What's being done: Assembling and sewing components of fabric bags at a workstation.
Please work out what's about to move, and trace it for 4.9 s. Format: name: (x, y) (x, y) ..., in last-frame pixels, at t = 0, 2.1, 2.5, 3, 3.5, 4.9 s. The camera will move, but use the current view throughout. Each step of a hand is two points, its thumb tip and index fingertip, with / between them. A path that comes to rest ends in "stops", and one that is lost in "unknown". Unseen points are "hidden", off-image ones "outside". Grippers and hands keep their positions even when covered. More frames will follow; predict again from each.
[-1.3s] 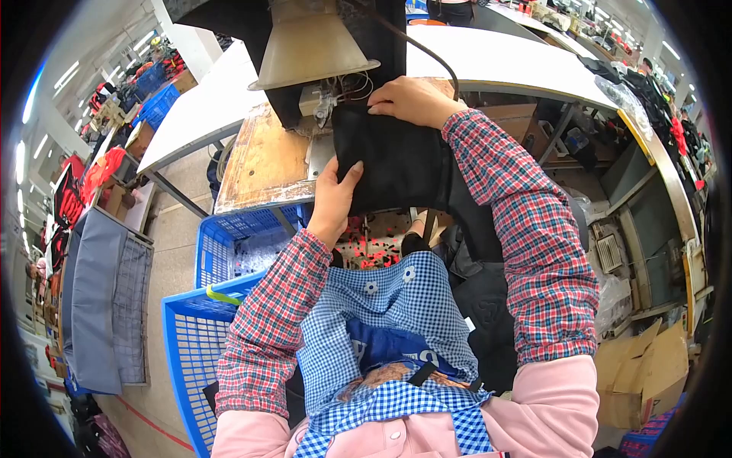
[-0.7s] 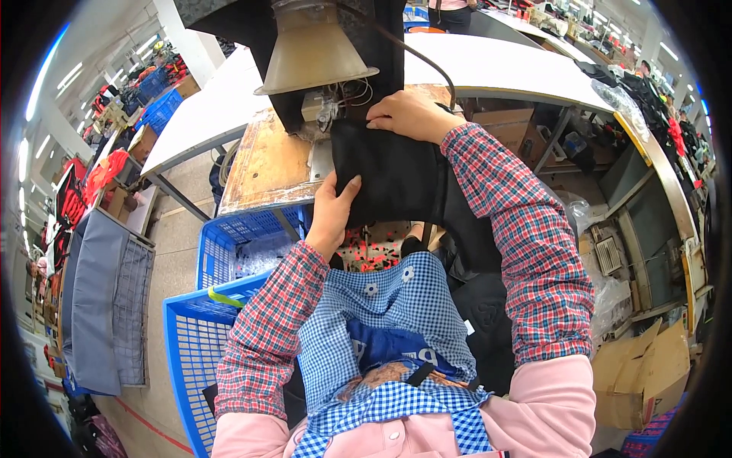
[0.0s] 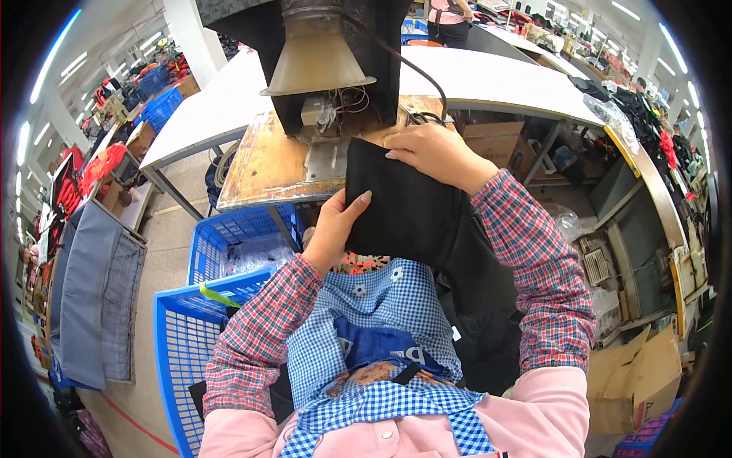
black padded fabric panel: (435, 223) (464, 277) stops
left hand: (367, 194)/(373, 191) (260, 345)/(260, 343) (300, 402)/(298, 402) (325, 392)/(322, 393) (299, 382)/(308, 386) (295, 415)/(304, 411)
right hand: (394, 155)/(392, 147) (529, 291)/(528, 291) (466, 260)/(463, 259) (423, 225)/(422, 228) (429, 225)/(428, 227) (437, 217)/(437, 223)

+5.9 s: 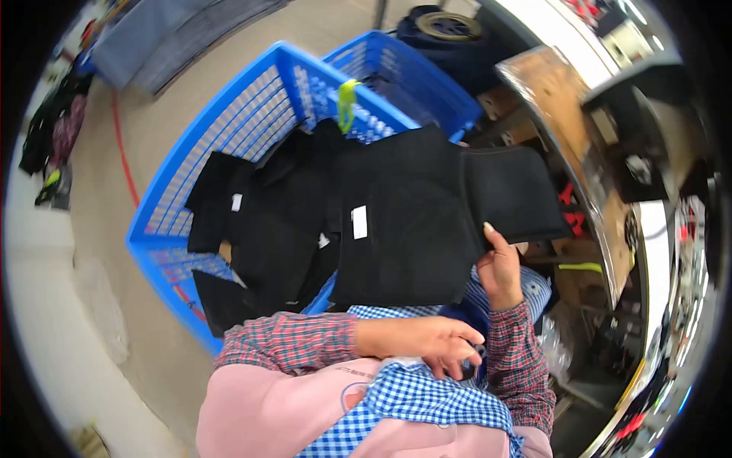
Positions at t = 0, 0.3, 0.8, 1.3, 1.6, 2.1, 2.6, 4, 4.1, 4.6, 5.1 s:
black padded fabric panel: (429, 218) (501, 259) (610, 315) (619, 339) (606, 338) (582, 354) (614, 371) (621, 361) (629, 351) (618, 309) (604, 289)
black scissors with a neon ribbon: (630, 232) (630, 232) (630, 232) (630, 232) (630, 232) (636, 257) (622, 320) (637, 267) (631, 240) stops
left hand: (473, 348)/(480, 353) (462, 164)/(444, 126) (584, 209)/(582, 190) (577, 262)/(577, 238) (564, 285)/(574, 261) (567, 298)/(578, 274) (572, 304)/(577, 281) (583, 271)/(583, 267) (589, 260)/(588, 256) (610, 221)/(607, 218) (616, 190)/(612, 188)
right hand: (491, 225)/(486, 214) (513, 285)/(509, 267) (563, 332)/(570, 315) (557, 346)/(544, 356) (628, 240)/(629, 238) (629, 251)/(634, 246) (604, 339)/(624, 309) (631, 270)/(636, 261) (622, 244)/(629, 238) (618, 230)/(605, 230) (629, 199)/(620, 199)

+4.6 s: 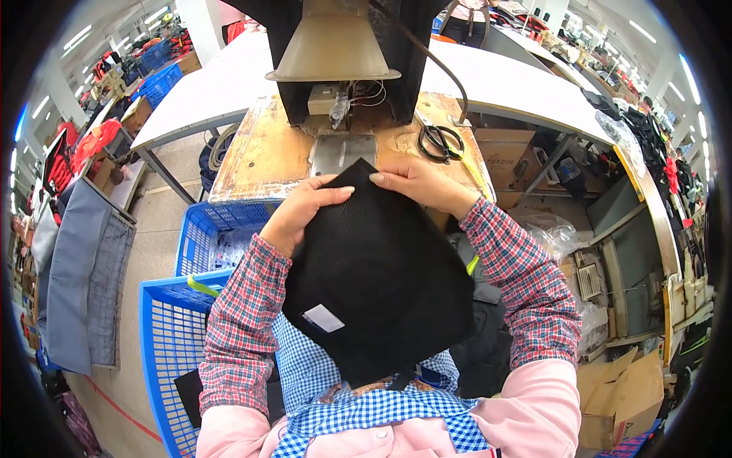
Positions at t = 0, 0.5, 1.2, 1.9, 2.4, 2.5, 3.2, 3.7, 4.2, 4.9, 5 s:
black padded fabric panel: (377, 275) (384, 252) (381, 257) (374, 341) (332, 317) (322, 293) (265, 199) (268, 196) (270, 228) (272, 286) (282, 292)
left hand: (349, 192)/(358, 185) (340, 159)/(346, 156) (331, 168)/(338, 166) (269, 316)/(282, 302) (327, 264)/(321, 233) (310, 229)/(307, 210) (293, 141)/(292, 134) (298, 133)/(298, 128) (291, 155)/(291, 149) (272, 196)/(266, 194) (277, 216)/(267, 215)
right hand: (374, 179)/(378, 187) (361, 142)/(365, 147) (354, 150)/(360, 158) (427, 282)/(434, 269) (336, 250)/(338, 211) (341, 233)/(343, 200) (311, 178)/(311, 164) (313, 172)/(312, 157) (316, 193)/(312, 181) (370, 238)/(347, 245) (380, 242)/(363, 242)

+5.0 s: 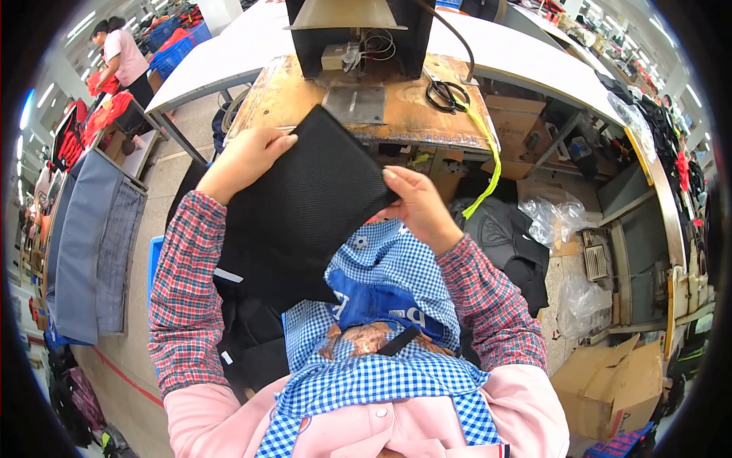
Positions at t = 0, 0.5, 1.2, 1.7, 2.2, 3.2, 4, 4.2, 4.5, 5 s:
black padded fabric panel: (292, 223) (330, 232) (502, 211) (499, 256) (499, 256) hidden hidden hidden hidden hidden
large blue plastic basket: (234, 326) (234, 326) (234, 326) (234, 326) (211, 358) (204, 315) (147, 282) stops
left hand: (293, 143)/(283, 146) (277, 183)/(278, 179) (361, 167)/(358, 136) (287, 327)/(267, 312) (292, 368)/(282, 353) (284, 365)/(276, 359) (167, 257)/(182, 267) (123, 275)/(145, 264) (112, 453)/(121, 434) unknown
right hand: (389, 173)/(373, 174) (462, 180)/(449, 177) (597, 240)/(590, 229) (528, 279)/(527, 284) (478, 262)/(479, 259) (310, 229)/(306, 232) (97, 324)/(98, 333) unknown

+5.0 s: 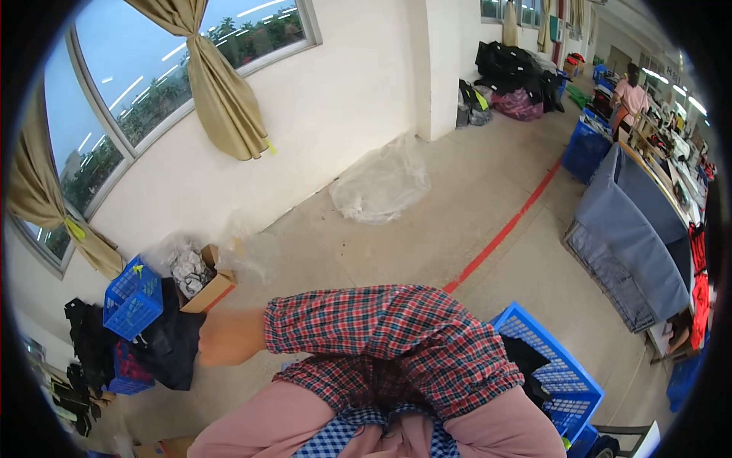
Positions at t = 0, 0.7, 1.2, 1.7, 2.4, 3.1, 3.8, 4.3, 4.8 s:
gray bag with red contents: hidden hidden (633, 226) (633, 226) (633, 226) (636, 234) (673, 241) hidden (696, 299)
left hand: (496, 393)/(501, 387) (599, 242)/(602, 248) (607, 219)/(610, 230) (600, 206)/(598, 210) (636, 225)/(637, 226) (638, 249)/(639, 247) unknown
right hand: (222, 355)/(224, 351) (466, 129)/(465, 129) (580, 150)/(576, 148) (589, 326)/(587, 327) (669, 250)/(672, 256) (674, 262)/(677, 273) (678, 205)/(686, 221) (695, 250)/(696, 274) (638, 325)/(634, 333)

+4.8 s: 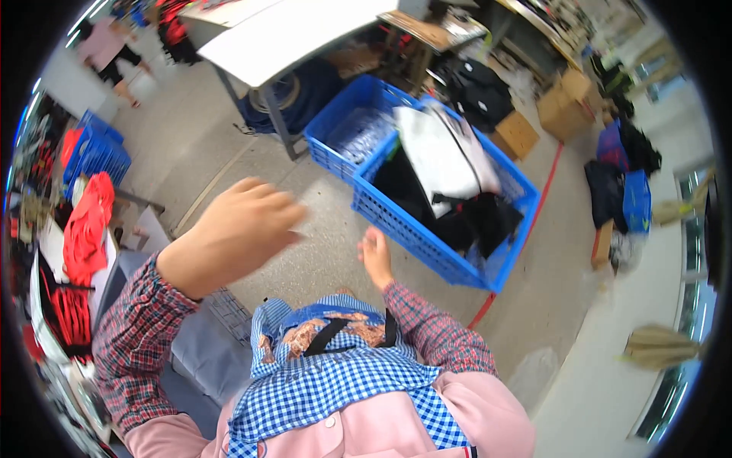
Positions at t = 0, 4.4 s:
left hand: (283, 241)/(287, 219) (483, 142)/(484, 148)
right hand: (361, 237)/(365, 229) (528, 412)/(523, 414)

